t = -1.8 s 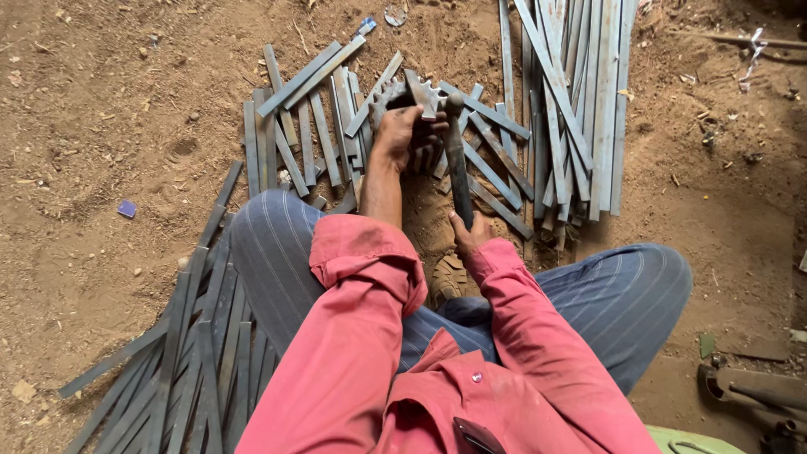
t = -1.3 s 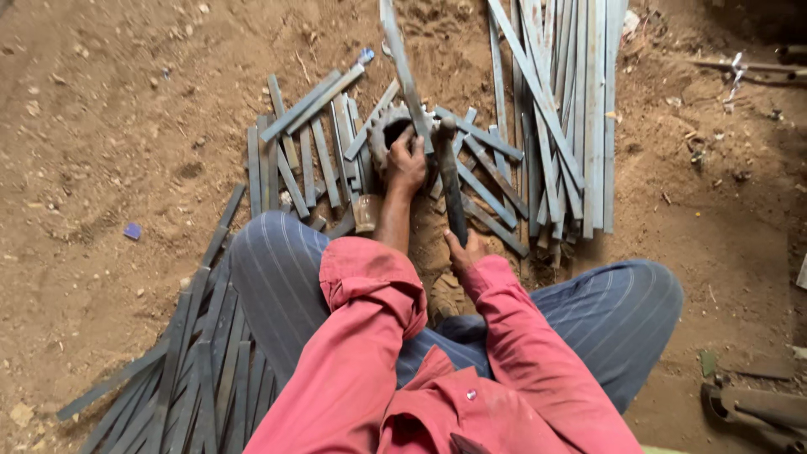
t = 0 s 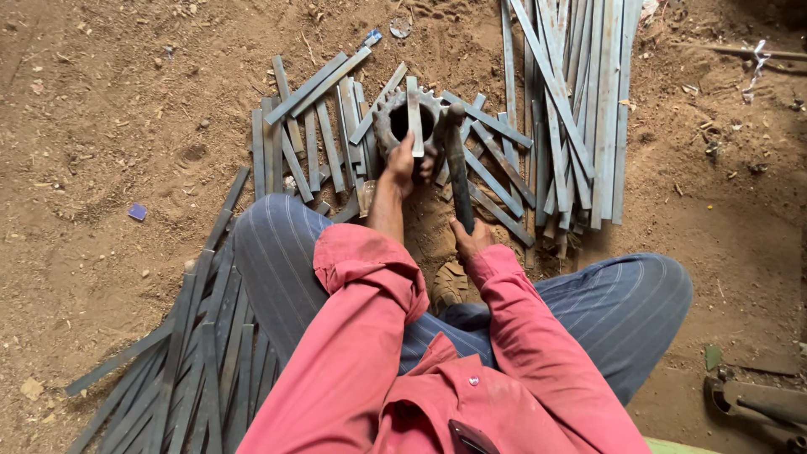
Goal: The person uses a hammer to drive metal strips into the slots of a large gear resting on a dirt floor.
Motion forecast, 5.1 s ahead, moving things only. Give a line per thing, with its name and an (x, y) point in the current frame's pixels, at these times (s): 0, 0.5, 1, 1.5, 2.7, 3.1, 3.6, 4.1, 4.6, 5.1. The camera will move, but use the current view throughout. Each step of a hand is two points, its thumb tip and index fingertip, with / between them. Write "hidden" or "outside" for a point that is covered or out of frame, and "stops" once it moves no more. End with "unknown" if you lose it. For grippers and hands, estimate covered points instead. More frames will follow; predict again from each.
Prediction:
ball-peen hammer with dark handle: (458, 168) (453, 171) (471, 146) (461, 89) (458, 150) (462, 152) (487, 124) (464, 166) (458, 175) (451, 164)
short flat steel strip: (414, 117) (407, 110) (403, 115) (405, 139) (413, 109) (402, 106) (406, 111) (397, 112) (384, 109) (386, 124)
left hand: (409, 132)/(431, 154) (406, 117)/(430, 139) (402, 161)/(415, 183) (403, 180)/(417, 204) (409, 118)/(427, 137) (405, 145)/(409, 155) (394, 166)/(389, 166) (404, 136)/(416, 147) (387, 135)/(403, 148) (389, 168)/(399, 191)
right hand: (451, 216)/(462, 229) (449, 222)/(463, 228) (449, 213)/(458, 208) (450, 191)/(457, 175) (462, 206)/(476, 209) (460, 207)/(474, 213) (458, 212)/(467, 211) (464, 226)/(478, 225) (461, 235)/(476, 235) (439, 229)/(449, 212)

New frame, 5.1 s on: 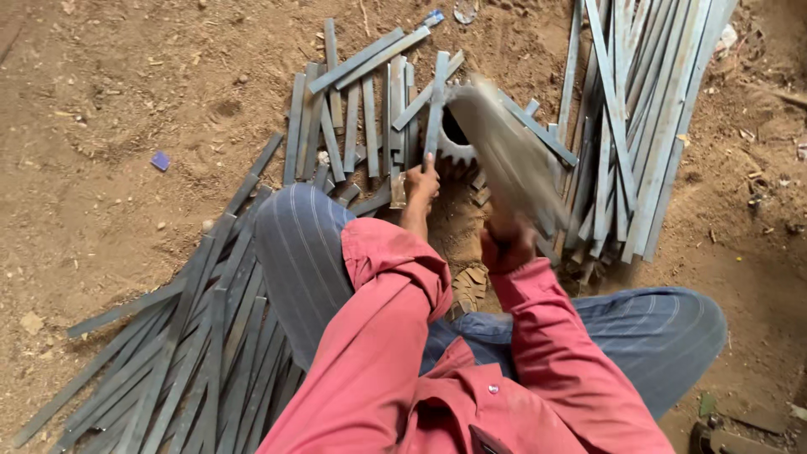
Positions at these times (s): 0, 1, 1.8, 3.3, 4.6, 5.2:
ball-peen hammer with dark handle: (507, 164) (491, 156) (493, 169) (491, 168) (482, 146) (485, 79)
short flat steel strip: (436, 108) (433, 140) (431, 93) (440, 126) (434, 109) (434, 134)
left hand: (431, 154)/(437, 179) (434, 178)/(426, 196) (434, 120)/(440, 127) (433, 134)/(462, 148) (432, 147)/(441, 171) (431, 173)/(439, 197)
right hand: (482, 228)/(496, 213) (487, 216)/(501, 219) (484, 230)/(498, 237) (482, 229)/(497, 235) (486, 224)/(484, 218) (476, 180)/(482, 177)

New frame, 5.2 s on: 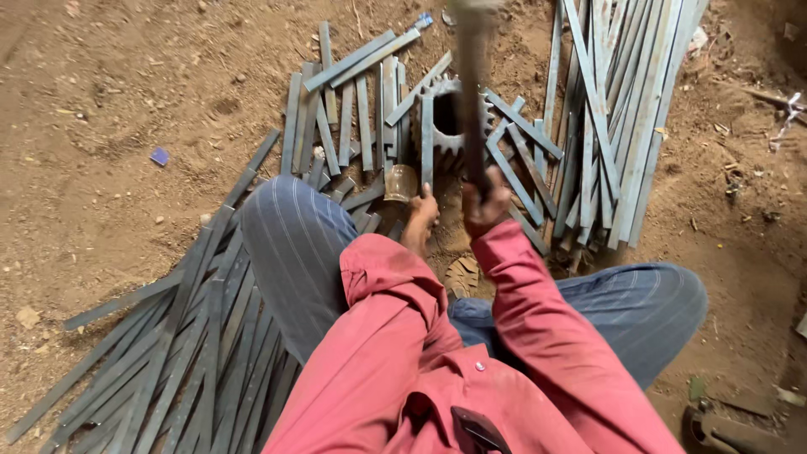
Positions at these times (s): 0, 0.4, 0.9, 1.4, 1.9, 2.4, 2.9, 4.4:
ball-peen hammer with dark handle: (473, 88) (487, 178) (481, 181) (479, 172) (489, 178) (493, 175) (610, 159) (543, 153)
short flat steel strip: (427, 144) (428, 142) (439, 78) (448, 129) (464, 105) (455, 106) (454, 121) (448, 112)
left hand: (426, 181)/(434, 204) (434, 176)/(420, 172) (397, 109)/(433, 114) (442, 145)/(458, 158) (455, 104)/(474, 127) (451, 135)/(465, 148) (437, 170)/(434, 175) (441, 146)/(450, 176)
right hand: (467, 182)/(473, 180) (493, 232)/(492, 243) (484, 237)/(485, 245) (483, 232)/(482, 240) (494, 227)/(482, 239) (491, 230)/(482, 240) (530, 251)/(523, 235) (486, 236)/(499, 232)

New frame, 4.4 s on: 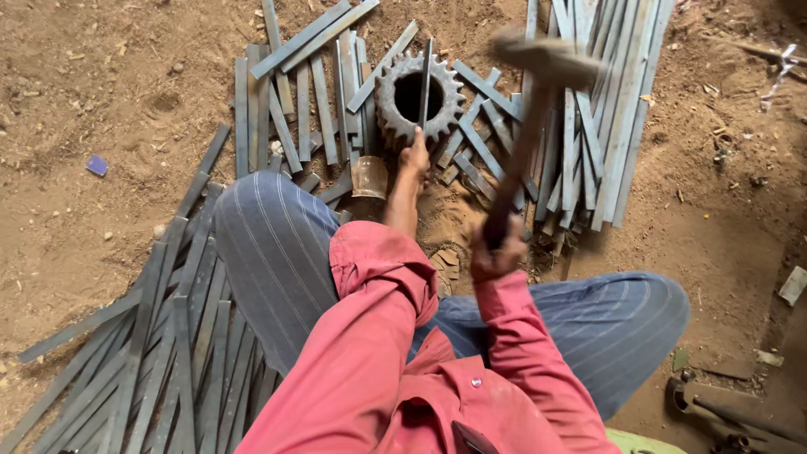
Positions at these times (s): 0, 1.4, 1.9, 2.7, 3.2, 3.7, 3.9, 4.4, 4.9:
ball-peen hammer with dark handle: (527, 136) (478, 158) (630, 191) (499, 93) (474, 151) (475, 147) (473, 150) (452, 148) (470, 153)
short flat steel strip: (425, 88) (427, 84) (427, 91) (424, 116) (418, 104) (426, 81) (419, 87) (423, 87) (429, 87)
left hand: (420, 126)/(430, 157) (431, 112)/(443, 125) (413, 161)/(417, 168) (409, 182)/(405, 177) (403, 140)/(397, 158) (424, 93)/(429, 97) (419, 123)/(425, 126) (415, 137)/(414, 148) (414, 145)/(407, 145)
right hand: (471, 226)/(484, 221) (463, 218)/(479, 206) (496, 218)/(523, 191) (476, 179)/(495, 163) (464, 218)/(485, 203) (462, 214)/(479, 206) (461, 213)/(479, 199) (466, 223)/(482, 197) (467, 223)/(489, 201)

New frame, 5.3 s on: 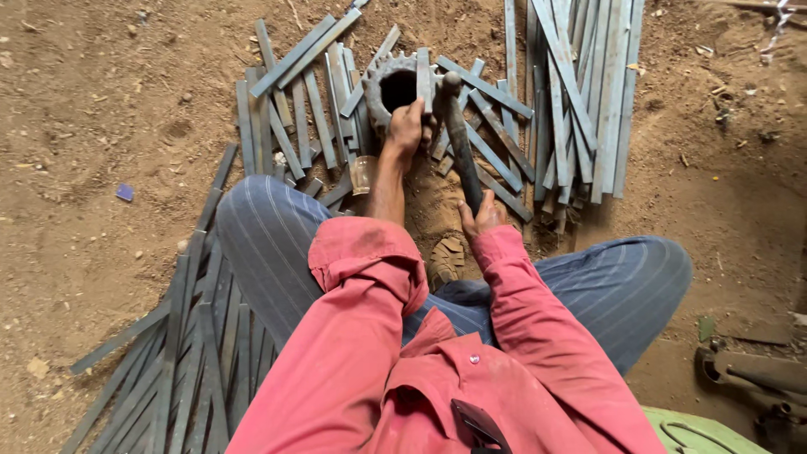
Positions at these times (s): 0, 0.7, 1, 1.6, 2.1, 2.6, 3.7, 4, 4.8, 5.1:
ball-peen hammer with dark handle: (460, 144) (472, 124) (568, 170) (475, 133) (463, 140) (453, 141) (462, 144) (460, 152) (459, 157) (455, 148)
short flat steel strip: (424, 83) (415, 78) (420, 80) (411, 77) (411, 80) (412, 92) (420, 69) (446, 92) (506, 148) (506, 148)
left hand: (422, 101)/(432, 124) (410, 145)/(411, 152) (413, 149)/(413, 154) (413, 100)/(415, 120) (415, 134)/(422, 150) (413, 136)/(413, 158) (424, 77)/(433, 93) (504, 109)/(506, 131) (346, 151)/(337, 152) (360, 103)/(354, 99)
right hand: (461, 201)/(484, 198) (477, 201)/(489, 183) (485, 173)/(503, 161) (473, 197)/(495, 183) (465, 202)/(479, 200) (460, 200)/(476, 200) (462, 198)/(476, 206) (454, 199)/(473, 200) (454, 207)/(471, 209) (451, 198)/(467, 202)

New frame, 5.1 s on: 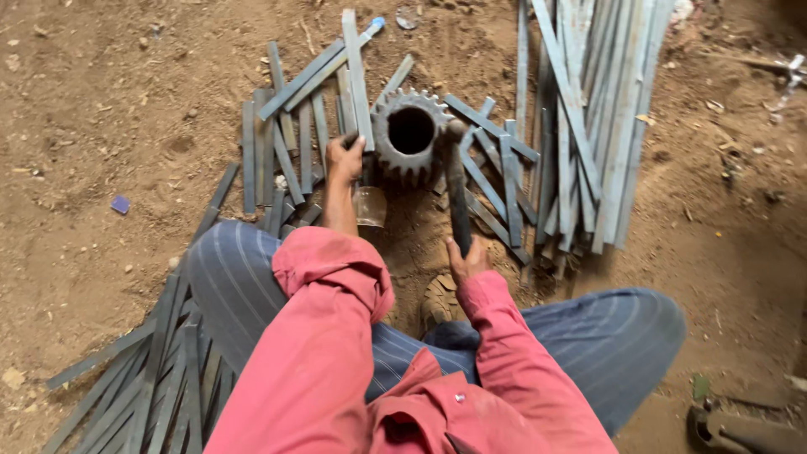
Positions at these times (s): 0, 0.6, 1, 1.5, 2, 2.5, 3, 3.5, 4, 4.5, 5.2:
ball-peen hammer with dark handle: (456, 189) (452, 181) (446, 201) (448, 189) (450, 184) (451, 186) (450, 184) (459, 188) (458, 183) (458, 185) (492, 223)
short flat steel strip: (358, 81) (364, 244) (364, 244) (364, 244) (364, 244) (371, 201) (361, 183) (412, 155) (421, 141) (404, 136) (453, 122)
small rusty tin can: (369, 207) (371, 246) (373, 268) hidden hidden hidden hidden hidden hidden hidden hidden
left hand: (363, 137)/(359, 132) (361, 232)/(351, 222) (337, 206)/(331, 192) (189, 308)/(174, 303) (348, 129)/(321, 113) (380, 193)/(361, 194) (362, 196)/(351, 201) (409, 168)/(403, 163) (419, 129)/(438, 135) (408, 131)/(429, 147) (421, 166)/(388, 144)
right hand: (450, 239)/(466, 243) (442, 232)/(461, 238) (443, 249)/(464, 247) (459, 271)/(447, 243) (447, 238)/(469, 241) (446, 239)/(473, 233) (448, 237)/(464, 243) (451, 237)/(465, 246) (449, 234)/(459, 243) (450, 235)/(465, 241) (473, 256)/(492, 269)

